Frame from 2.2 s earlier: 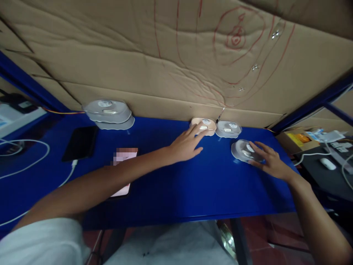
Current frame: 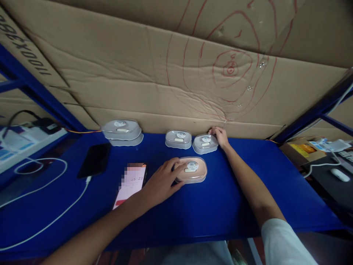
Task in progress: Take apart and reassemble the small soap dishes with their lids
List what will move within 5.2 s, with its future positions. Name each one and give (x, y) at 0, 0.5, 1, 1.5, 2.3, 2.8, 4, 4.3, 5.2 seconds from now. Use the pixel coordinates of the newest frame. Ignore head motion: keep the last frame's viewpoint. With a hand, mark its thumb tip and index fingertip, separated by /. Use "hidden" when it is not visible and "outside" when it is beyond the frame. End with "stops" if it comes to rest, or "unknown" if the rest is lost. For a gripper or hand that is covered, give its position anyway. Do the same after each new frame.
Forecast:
pink soap dish shell: (191, 170) (191, 171) (192, 178) (190, 177) (201, 166) (208, 173) (201, 185) (210, 166) (195, 180)
clear soap dish lid: (192, 167) (192, 168) (194, 174) (197, 161) (213, 159) (222, 158) (231, 155) stops
cream soap dish base: hidden hidden hidden (190, 177) (179, 177) (176, 177) (179, 167) (182, 167) (181, 175)
left hand: (182, 180)/(188, 165) (182, 183)/(187, 166) (186, 193)/(187, 164) (186, 193)/(185, 164) (168, 189)/(180, 166) (165, 188)/(173, 167) (177, 178)/(175, 154) (184, 181)/(176, 152) (184, 172)/(192, 164)
right hand: (208, 128)/(208, 125) (213, 132)/(208, 135) (201, 184)/(194, 166) (198, 193)/(191, 170) (207, 179)/(200, 168) (219, 168)/(214, 154) (207, 204)/(196, 176) (214, 185)/(210, 156) (192, 198)/(196, 166)

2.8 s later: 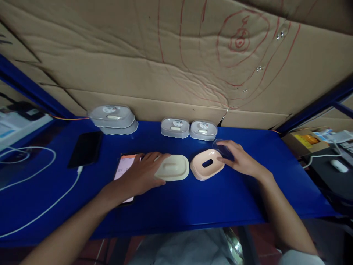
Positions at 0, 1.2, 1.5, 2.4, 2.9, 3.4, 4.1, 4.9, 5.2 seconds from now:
pink soap dish shell: (207, 164) (199, 176) (210, 157) (193, 171) (194, 172) (190, 164) (190, 174) stops
clear soap dish lid: (223, 149) (235, 147) (235, 147) (235, 147) (235, 147) (235, 147) (191, 173) stops
cream soap dish base: (173, 167) (177, 158) (180, 158) (178, 166) (177, 169) (190, 164) hidden hidden hidden
left hand: (162, 179)/(171, 158) (174, 169)/(172, 144) (181, 172)/(173, 141) (181, 164)/(190, 155) (177, 157)/(193, 156) (179, 158)/(188, 156) (179, 162)/(191, 160) (179, 164)/(192, 159) (180, 161)/(188, 158)
right hand: (219, 159)/(215, 145) (206, 195)/(195, 167) (214, 178)/(210, 147) (190, 189)/(194, 157) (192, 190)/(195, 157) (216, 155)/(219, 134) (195, 195)/(192, 165) (193, 194)/(190, 170) (194, 192)/(192, 162)

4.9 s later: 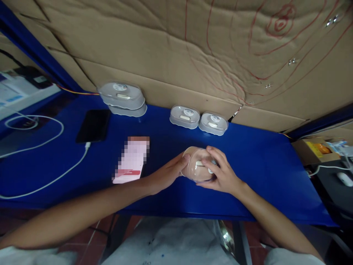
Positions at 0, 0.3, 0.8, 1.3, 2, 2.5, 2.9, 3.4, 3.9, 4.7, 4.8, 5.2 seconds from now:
pink soap dish shell: (197, 165) (198, 165) (238, 146) (239, 128) (236, 128) stops
clear soap dish lid: (200, 164) (202, 164) (239, 143) (239, 126) stops
gray soap dish shell: (185, 117) (185, 117) (185, 117) (196, 149) (201, 165) (197, 160) (228, 136) (217, 142) (198, 158) (194, 149) (196, 152) (195, 154)
clear soap dish lid: (185, 114) (185, 114) (185, 114) (199, 147) (215, 149) (215, 142) (215, 142) (215, 142) (215, 142) (217, 143) (215, 145) (200, 154)
cream soap dish base: hidden hidden hidden hidden (200, 164) (199, 163) (199, 162) (196, 153) (196, 152) (195, 149) (197, 152) hidden
left hand: (190, 153)/(201, 151) (190, 151)/(196, 149) (189, 140)/(193, 119) (187, 156)/(196, 145) (191, 179)/(199, 144) (195, 177)/(195, 141) (194, 158)/(189, 139) (190, 149)/(187, 136) (199, 168)/(191, 137) (193, 152)/(186, 136) (195, 155)/(188, 138) (200, 169)/(191, 140)
right hand: (198, 185)/(200, 162) (198, 183)/(202, 154) (238, 153)/(238, 139) (237, 137)/(241, 124) (213, 160)/(210, 143) (203, 174)/(197, 161) (243, 136)/(227, 134) (230, 143)/(216, 141) (200, 179)/(198, 157) (227, 148)/(218, 134) (220, 157)/(214, 138) (205, 173)/(207, 147)

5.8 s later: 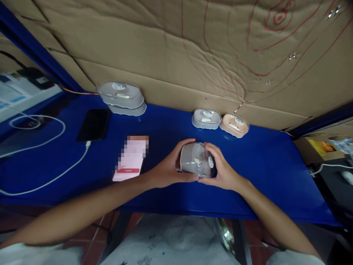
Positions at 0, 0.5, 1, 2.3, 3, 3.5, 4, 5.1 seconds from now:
gray soap dish shell: (206, 119) (206, 119) (209, 119) (199, 163) (195, 153) (204, 147) (223, 137) (193, 153)
clear soap dish lid: (207, 116) (207, 116) (209, 116) (212, 143) (215, 141) (215, 141) hidden (213, 137)
cream soap dish base: hidden hidden hidden (197, 163) (197, 161) (198, 160) (196, 147) (192, 153)
gray soap dish shell: (196, 160) (212, 159) (260, 140) (229, 127) stops
clear soap dish lid: (201, 159) (214, 156) (262, 138) (230, 124) stops
left hand: (199, 179)/(196, 141) (192, 177)/(201, 155) (203, 141)/(207, 124) (191, 178)/(195, 141) (196, 166)/(190, 136) (196, 164)/(188, 133) (185, 144)/(182, 130) (192, 150)/(185, 138)
right hand: (199, 182)/(204, 146) (217, 174)/(216, 148) (260, 149)/(267, 136) (211, 155)/(210, 138) (202, 170)/(197, 154) (216, 155)/(207, 149) (236, 141)/(223, 138) (216, 147)/(217, 132)

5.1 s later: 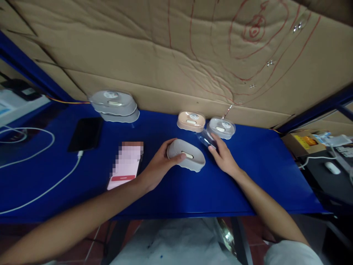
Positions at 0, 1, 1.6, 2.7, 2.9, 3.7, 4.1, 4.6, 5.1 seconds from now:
gray soap dish shell: (186, 155) (190, 164) (252, 146) (226, 130) stops
clear soap dish lid: (207, 139) (192, 161) (253, 144) (226, 127) stops
pink soap dish shell: (191, 121) (191, 121) (192, 126) (190, 169) (187, 163) (196, 150) (184, 164) (182, 157) (184, 160)
clear soap dish lid: (191, 119) (191, 119) (193, 123) (204, 143) (205, 143) (205, 143) (205, 143) (205, 144) (186, 155)
cream soap dish base: hidden hidden hidden (189, 168) (187, 167) (181, 161) (187, 164) (182, 157) hidden
left hand: (186, 153)/(179, 141) (195, 176)/(190, 145) (189, 135)/(193, 123) (184, 182)/(189, 148) (192, 177)/(186, 143) (178, 147)/(179, 142) (185, 160)/(184, 145) (175, 144)/(175, 144) (174, 143)/(181, 144)
right hand: (210, 149)/(210, 134) (195, 184)/(194, 152) (254, 155)/(258, 141) (207, 154)/(207, 141) (197, 178)/(191, 159) (203, 167)/(197, 150) (192, 185)/(185, 167) (208, 156)/(208, 137) (200, 170)/(196, 150)

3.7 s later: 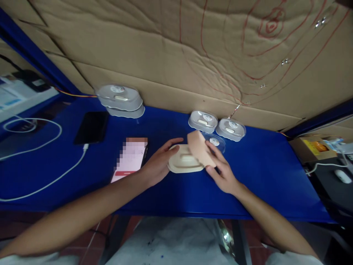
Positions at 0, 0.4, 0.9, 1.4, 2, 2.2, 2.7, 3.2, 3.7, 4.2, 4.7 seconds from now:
pink soap dish shell: (201, 149) (188, 163) (186, 156) (188, 159) (195, 161) (190, 160) (192, 163) (254, 155) (234, 131) (224, 129) (224, 129)
clear soap dish lid: (216, 142) (216, 142) (210, 143) (191, 154) (199, 158) (197, 153) (195, 161) (257, 153) (235, 129) (225, 126) (225, 126)
cream soap dish base: (184, 160) (191, 163) (186, 155) hidden hidden hidden hidden hidden hidden hidden hidden
gray soap dish shell: (202, 122) (202, 122) (202, 122) (202, 122) (202, 122) (202, 122) (202, 122) (206, 122) (202, 171) (196, 168) (191, 161)
clear soap dish lid: (204, 119) (204, 119) (204, 119) (204, 119) (204, 119) (204, 119) (204, 119) (208, 119) (204, 169) (207, 154) (213, 144)
left hand: (182, 145)/(183, 140) (189, 159)/(188, 144) (179, 142)/(178, 142) (178, 141)/(185, 142) (178, 141)/(190, 145) (178, 142)/(187, 146) (182, 144)/(189, 147) (200, 129)/(206, 118) (193, 184)/(206, 168) (191, 184)/(191, 145) (193, 175)/(188, 144)
right hand: (206, 167)/(201, 150) (195, 185)/(188, 166) (212, 155)/(213, 137) (203, 170)/(201, 149) (203, 173)/(202, 152) (203, 171)/(203, 151) (199, 182)/(197, 160) (258, 166)/(261, 152) (240, 139)/(242, 127) (205, 170)/(204, 148) (198, 180)/(193, 162)

